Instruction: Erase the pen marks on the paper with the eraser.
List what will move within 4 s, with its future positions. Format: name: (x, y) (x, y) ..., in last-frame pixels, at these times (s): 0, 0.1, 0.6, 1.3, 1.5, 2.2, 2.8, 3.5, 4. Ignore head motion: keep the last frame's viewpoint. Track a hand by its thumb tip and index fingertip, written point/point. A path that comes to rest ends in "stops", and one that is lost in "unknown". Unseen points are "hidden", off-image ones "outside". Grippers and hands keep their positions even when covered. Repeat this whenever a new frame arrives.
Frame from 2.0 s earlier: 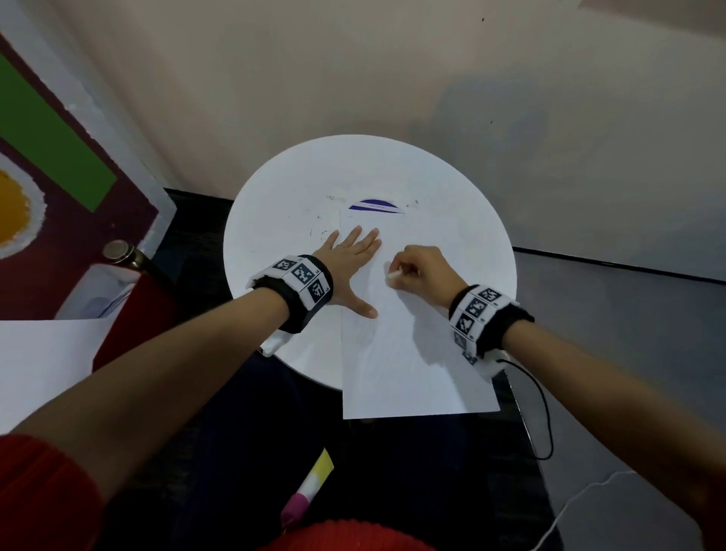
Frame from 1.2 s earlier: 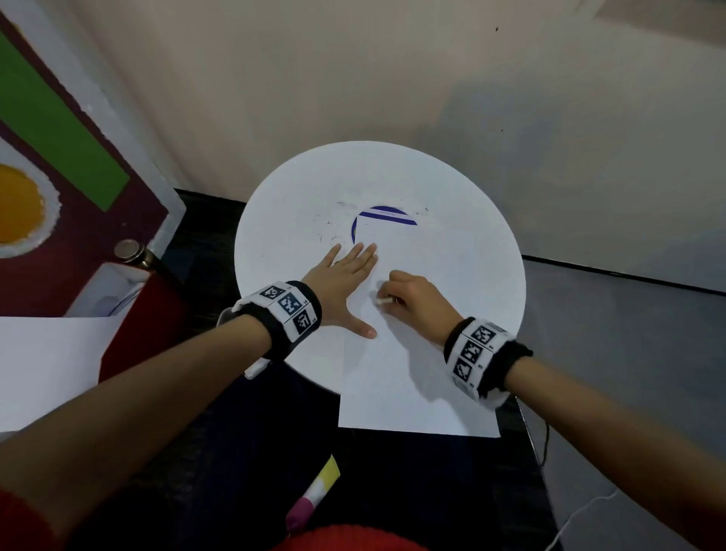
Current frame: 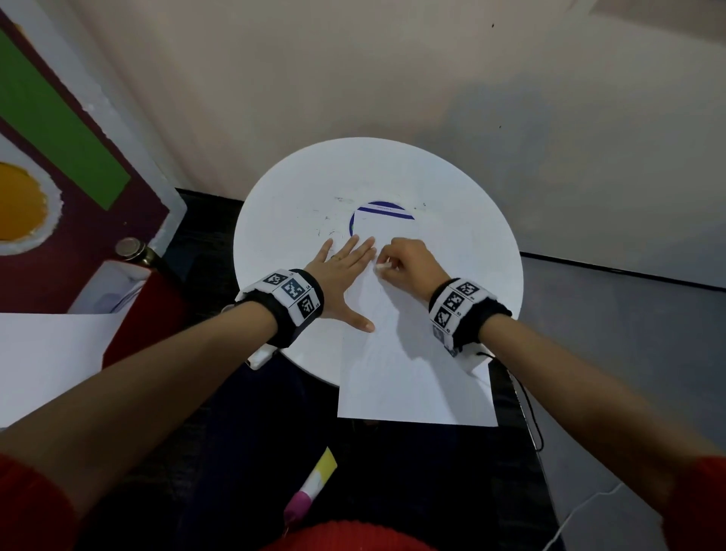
small white eraser: (382, 267) (380, 289) (388, 280) (377, 262) (400, 283) (428, 277) (370, 291) (363, 311) (371, 306)
left hand: (375, 329)/(373, 246) (374, 329)/(374, 247) (374, 330)/(374, 246) (373, 332)/(374, 244) (371, 332)/(374, 248) (371, 321)/(356, 259) (360, 352)/(371, 260) stops
right hand: (382, 270)/(383, 272) (379, 295)/(381, 297) (387, 284)/(391, 287) (376, 266)/(378, 267) (395, 286)/(396, 287) (424, 276)/(424, 280) (370, 294)/(366, 293) (363, 318)/(368, 319) (369, 315)/(371, 315)

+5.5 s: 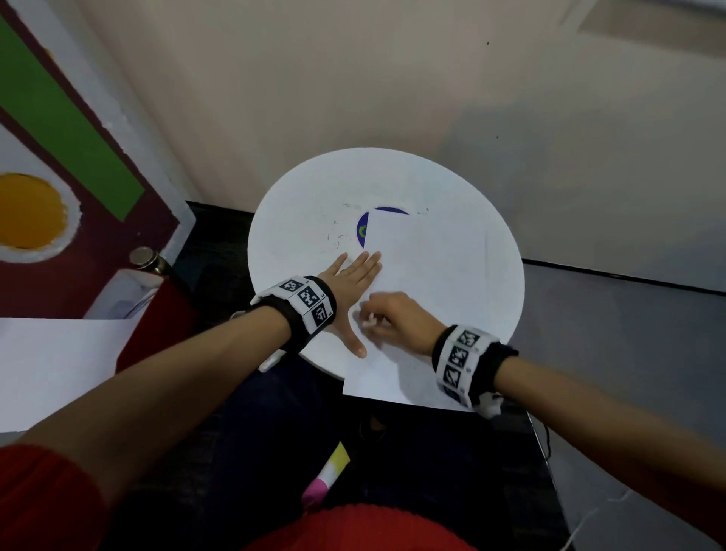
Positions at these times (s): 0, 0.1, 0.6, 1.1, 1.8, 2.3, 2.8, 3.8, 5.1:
small white eraser: (368, 322) (371, 310) (388, 315) (441, 285) (395, 302) (386, 325) (399, 301) (411, 315) (419, 289)
left hand: (365, 355)/(377, 259) (364, 357)/(377, 260) (363, 357)/(378, 260) (397, 335)/(395, 293) (398, 353)/(389, 265) (398, 354)/(392, 266) (398, 355)/(396, 269) (398, 355)/(396, 270) (424, 332)/(401, 260)
right hand: (365, 329)/(367, 328) (370, 315)/(372, 314) (385, 318)/(388, 317) (434, 283)/(435, 288) (391, 306)/(399, 308) (387, 329)/(390, 329) (397, 309)/(400, 308) (409, 319)/(412, 321) (416, 296)/(416, 293)

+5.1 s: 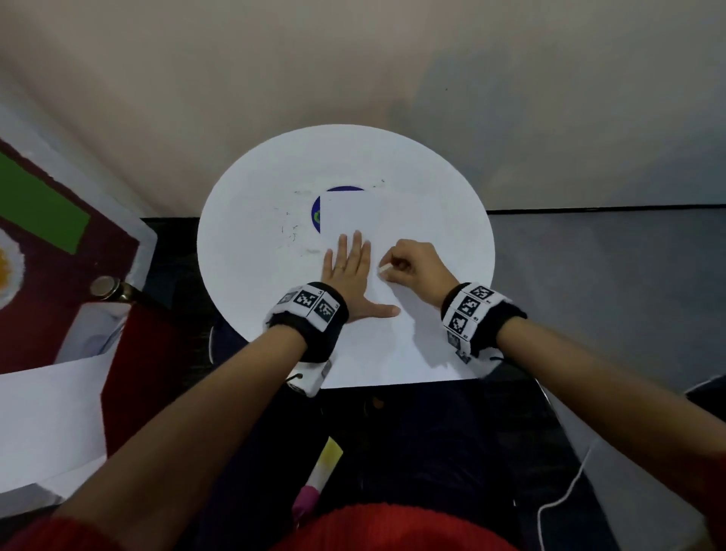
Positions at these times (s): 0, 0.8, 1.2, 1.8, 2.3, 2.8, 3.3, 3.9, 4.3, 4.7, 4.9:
small white eraser: (385, 268) (379, 263) (385, 269) (392, 275) (392, 261) (397, 257) (406, 270) (386, 252) (442, 237) (430, 245) (413, 245)
left hand: (397, 311)/(363, 241) (404, 315)/(370, 240) (405, 316)/(376, 243) (407, 319)/(374, 242) (408, 321)/(376, 243) (409, 322)/(375, 242) (408, 323)/(374, 242) (410, 328)/(373, 241) (425, 315)/(406, 256) (400, 279)/(361, 228) (416, 303)/(386, 229)
right hand: (383, 275)/(383, 272) (380, 269)/(384, 270) (384, 275)/(386, 276) (393, 282)/(396, 283) (393, 269)/(394, 271) (397, 265)/(399, 267) (403, 276)/(406, 276) (386, 258)/(387, 258) (436, 232)/(437, 237) (424, 246)/(428, 249) (408, 249)/(413, 248)

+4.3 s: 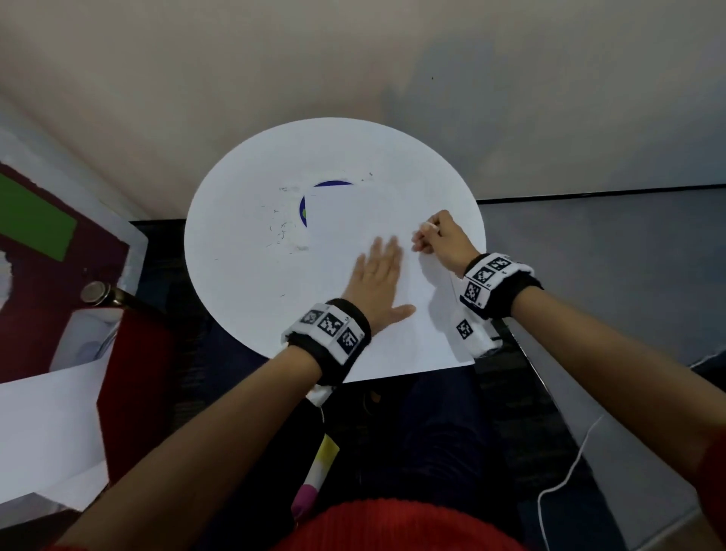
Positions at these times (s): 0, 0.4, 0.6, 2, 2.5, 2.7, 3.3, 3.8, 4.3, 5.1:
small white eraser: (432, 227) (420, 235) (403, 236) (408, 243) (403, 242) (408, 258) (412, 258) (408, 240) (419, 257) (426, 262)
left hand: (418, 306)/(396, 247) (391, 271)/(350, 222) (409, 294)/(376, 222) (416, 299)/(397, 227) (418, 298)/(399, 229) (426, 284)/(394, 223) (434, 292)/(395, 220) (434, 292)/(397, 221) (434, 294)/(397, 221) (435, 296)/(410, 226)
right hand: (425, 222)/(427, 227) (414, 237)/(418, 239) (398, 241)/(403, 240) (406, 249)/(407, 251) (403, 244)/(406, 246) (410, 254)/(414, 261) (413, 257)/(413, 261) (408, 241)/(408, 244) (419, 260)/(421, 260) (425, 267)/(428, 265)

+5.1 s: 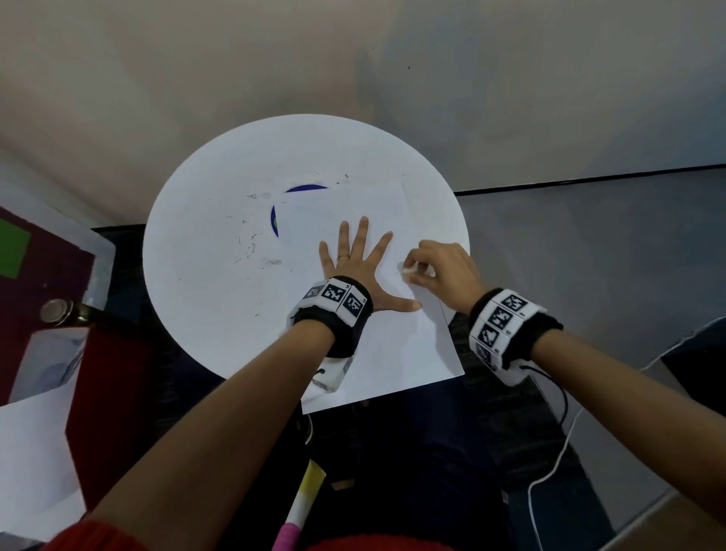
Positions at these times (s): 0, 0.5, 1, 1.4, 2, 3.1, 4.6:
small white eraser: (407, 270) (405, 265) (413, 263) (421, 278) (423, 273) (400, 228) (399, 232)
left hand: (418, 306)/(389, 231) (418, 309)/(391, 232) (418, 309)/(391, 236) (426, 311)/(396, 236) (425, 312)/(394, 234) (426, 303)/(399, 247) (382, 340)/(356, 275)
right hand: (407, 276)/(410, 274) (401, 274)/(405, 272) (410, 268)/(413, 269) (417, 285)/(421, 282) (420, 277)/(422, 276) (398, 224)/(400, 231) (397, 231)/(404, 238)

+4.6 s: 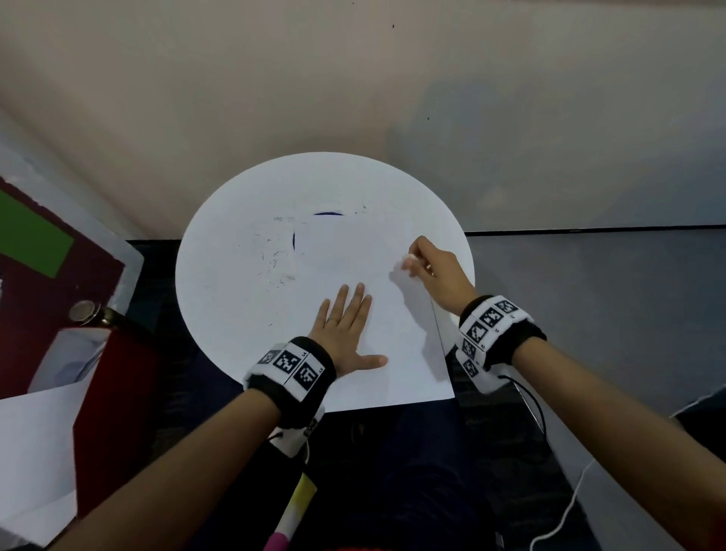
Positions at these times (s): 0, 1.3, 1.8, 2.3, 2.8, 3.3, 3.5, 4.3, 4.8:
small white eraser: (408, 259) (381, 299) (389, 297) (400, 292) (389, 313) (393, 316) (404, 303) (416, 279) (417, 276)
white sheet of paper: (365, 307) (357, 288) stops
left hand: (385, 359)/(366, 296) (392, 337)/(381, 268) (392, 341)/(383, 269) (391, 346)/(384, 271) (391, 347)/(384, 271) (392, 348)/(384, 271) (391, 350)/(384, 271) (416, 360)/(424, 318) (375, 312)/(353, 276)
right hand: (407, 258)/(413, 265) (384, 306)/(384, 307) (387, 305)/(388, 307) (398, 298)/(400, 298) (389, 318)/(392, 320) (394, 323)/(394, 321) (401, 310)/(403, 309) (415, 280)/(415, 285) (412, 276)/(418, 282)

